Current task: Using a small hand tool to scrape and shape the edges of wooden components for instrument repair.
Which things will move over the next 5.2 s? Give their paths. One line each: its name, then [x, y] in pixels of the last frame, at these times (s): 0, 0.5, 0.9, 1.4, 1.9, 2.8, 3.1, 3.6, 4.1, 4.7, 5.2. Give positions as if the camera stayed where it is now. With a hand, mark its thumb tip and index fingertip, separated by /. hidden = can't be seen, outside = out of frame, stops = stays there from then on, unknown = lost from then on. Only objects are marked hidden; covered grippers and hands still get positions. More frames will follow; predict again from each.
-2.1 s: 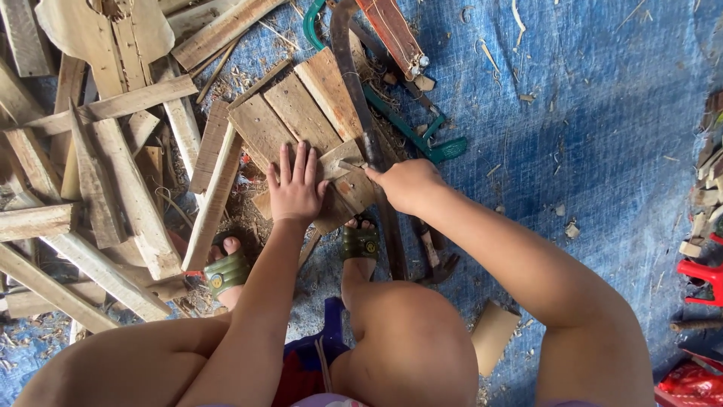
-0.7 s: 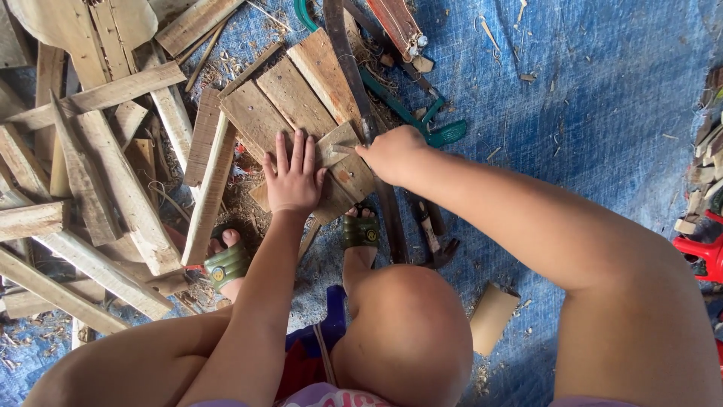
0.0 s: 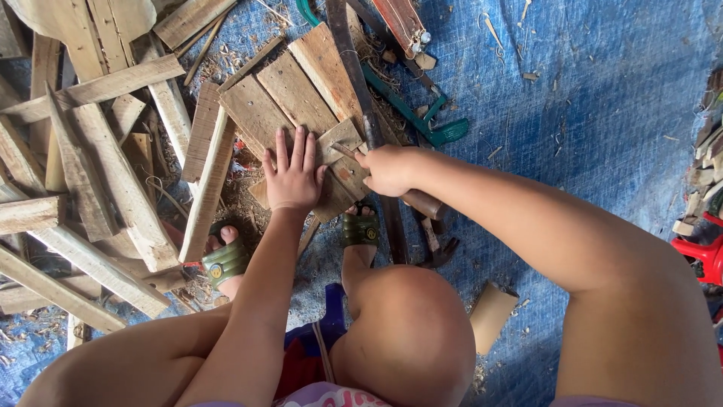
metal chisel with wooden handle: [355, 156] [353, 147] [352, 147] [357, 147] [354, 149] [350, 143] [350, 151] [345, 155] [350, 172] [348, 167] [349, 162]
right hand: [368, 177]/[367, 160] [389, 148]/[361, 139] [390, 153]/[365, 142] [400, 156]/[369, 144] [391, 154]/[363, 143] [389, 145]/[359, 136] [383, 165]/[361, 148] [340, 175]/[352, 164] [360, 194]/[363, 191] [373, 194]/[354, 164] [348, 185]/[354, 165]

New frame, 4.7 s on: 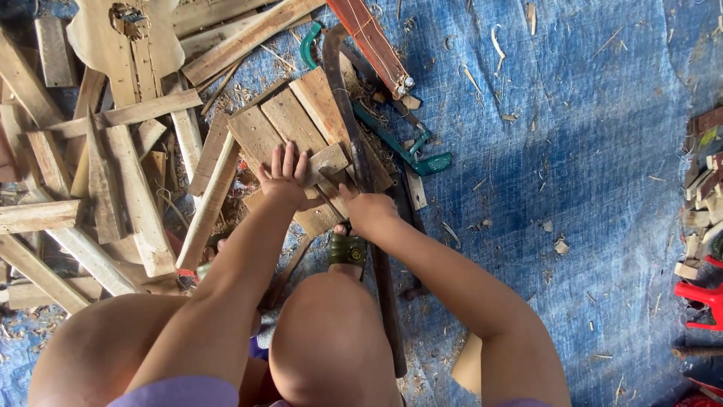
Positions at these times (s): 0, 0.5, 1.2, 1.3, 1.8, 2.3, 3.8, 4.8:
metal chisel with wooden handle: [337, 185] [335, 178] [332, 180] [331, 179] [339, 178] [337, 172] [342, 178] [345, 172]
right hand: [358, 210]/[343, 184] [332, 197]/[342, 183] [336, 215]/[342, 182] [332, 208]/[341, 184] [365, 201]/[349, 178] [336, 194]/[343, 178] [337, 196]/[345, 185] [369, 185]/[352, 170]

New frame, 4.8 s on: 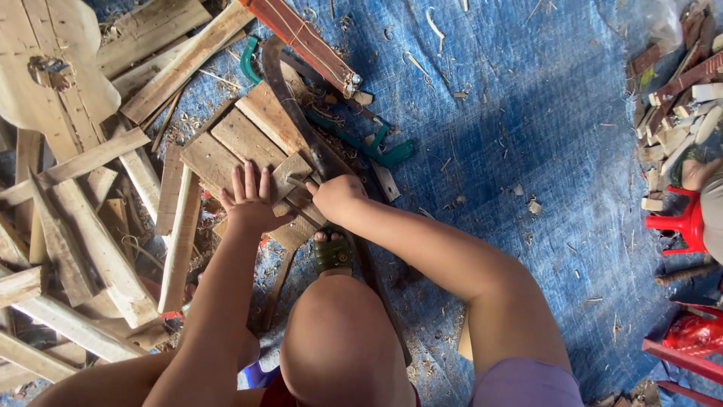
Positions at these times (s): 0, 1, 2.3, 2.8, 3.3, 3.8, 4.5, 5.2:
right hand: [332, 194]/[312, 183] [332, 203]/[321, 185] [324, 207]/[320, 190] [325, 197]/[317, 182] [323, 195]/[314, 179] [331, 188]/[316, 180] [314, 205]/[314, 186] [331, 199]/[317, 183]

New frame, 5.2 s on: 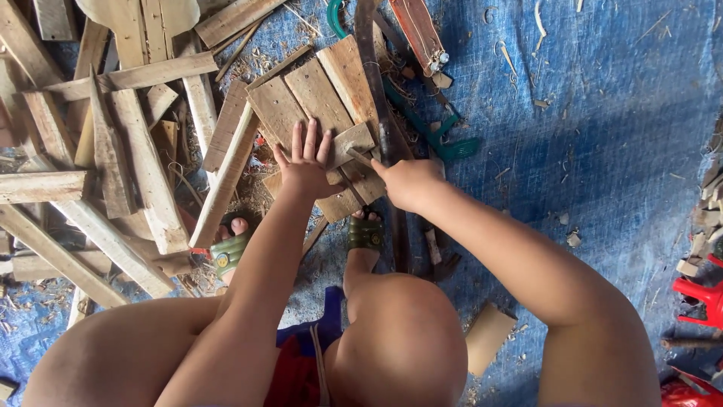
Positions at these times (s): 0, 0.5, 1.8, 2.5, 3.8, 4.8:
metal chisel with wooden handle: [366, 161] [364, 165] [372, 157] [370, 156] [366, 152] [378, 177]
right hand: [391, 183]/[378, 161] [391, 191]/[371, 166] [403, 173]/[382, 153] [401, 172]/[379, 153] [401, 170]/[376, 150] [375, 179]/[375, 160]

